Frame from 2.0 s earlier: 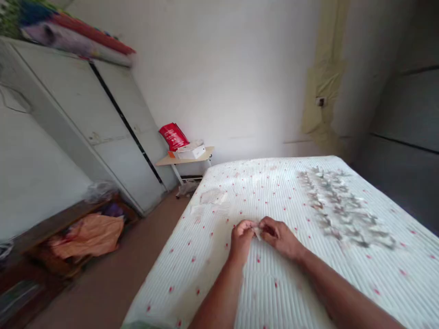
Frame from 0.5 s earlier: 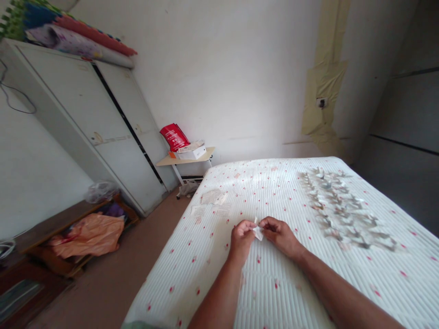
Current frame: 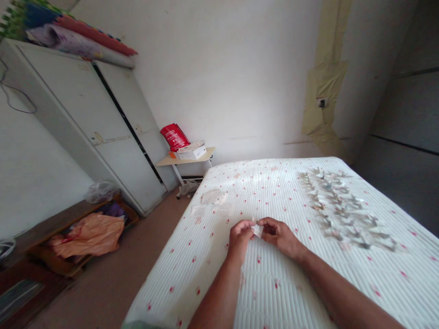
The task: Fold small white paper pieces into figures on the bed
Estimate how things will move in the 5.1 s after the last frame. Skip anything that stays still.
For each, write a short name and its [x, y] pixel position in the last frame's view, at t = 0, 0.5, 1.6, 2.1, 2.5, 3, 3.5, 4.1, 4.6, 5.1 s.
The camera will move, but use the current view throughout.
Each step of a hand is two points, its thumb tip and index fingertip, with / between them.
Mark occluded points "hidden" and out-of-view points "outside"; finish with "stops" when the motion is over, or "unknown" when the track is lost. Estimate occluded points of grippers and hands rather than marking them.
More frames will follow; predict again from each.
right hand: [263, 236]/[259, 227] [263, 236]/[258, 227] [262, 234]/[258, 224] [265, 234]/[258, 225] [264, 234]/[259, 229] [264, 233]/[260, 232] [263, 234]/[259, 232] [262, 230]/[257, 231] [262, 230]/[261, 234] [260, 234]/[262, 238]

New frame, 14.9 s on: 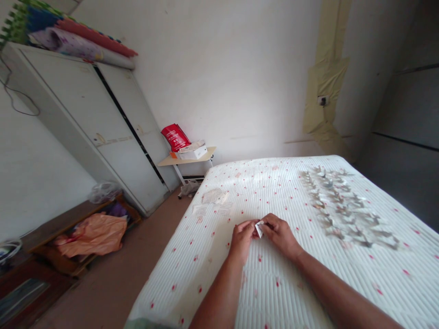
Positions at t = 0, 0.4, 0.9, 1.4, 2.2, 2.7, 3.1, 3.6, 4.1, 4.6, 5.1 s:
left hand: [255, 222]/[260, 221] [257, 223]/[261, 221] [258, 223]/[262, 224] [255, 225]/[258, 220] [258, 234]/[257, 216] stops

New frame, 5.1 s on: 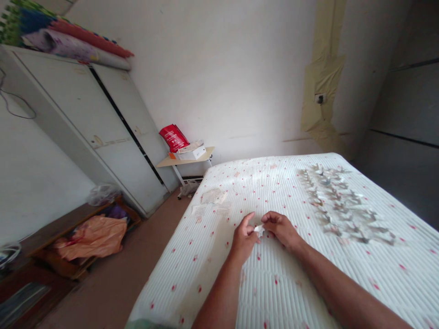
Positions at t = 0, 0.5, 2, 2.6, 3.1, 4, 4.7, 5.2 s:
left hand: [259, 233]/[254, 214] [259, 232]/[254, 215] [258, 242]/[267, 232] [264, 244]/[270, 238] [264, 245]/[271, 237] [262, 247]/[269, 237] stops
right hand: [265, 226]/[264, 223] [266, 224]/[266, 225] [271, 228]/[266, 229] [270, 222]/[266, 222] [273, 224]/[269, 227] [271, 228]/[265, 231] [268, 230]/[264, 227] [275, 226]/[267, 222]

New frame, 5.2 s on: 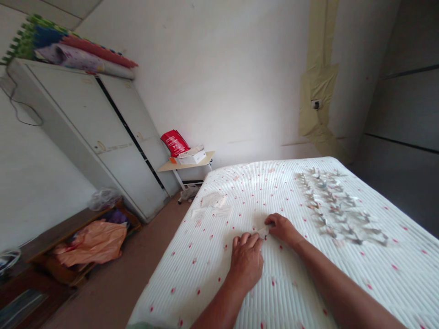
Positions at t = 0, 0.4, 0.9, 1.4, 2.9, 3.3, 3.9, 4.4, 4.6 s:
left hand: [260, 251]/[266, 242] [260, 251]/[266, 242] [259, 253]/[266, 242] [250, 247]/[258, 237] [251, 231]/[251, 232] [249, 235]/[251, 234] [256, 229]/[253, 229] [253, 234]/[253, 232] [253, 234]/[254, 232]
right hand: [273, 229]/[265, 225] [264, 229]/[262, 228] [270, 227]/[266, 230] [273, 227]/[269, 230] [272, 227]/[269, 230] [272, 227]/[269, 230] [272, 226]/[269, 230] [274, 225]/[269, 226] [270, 221]/[267, 223]

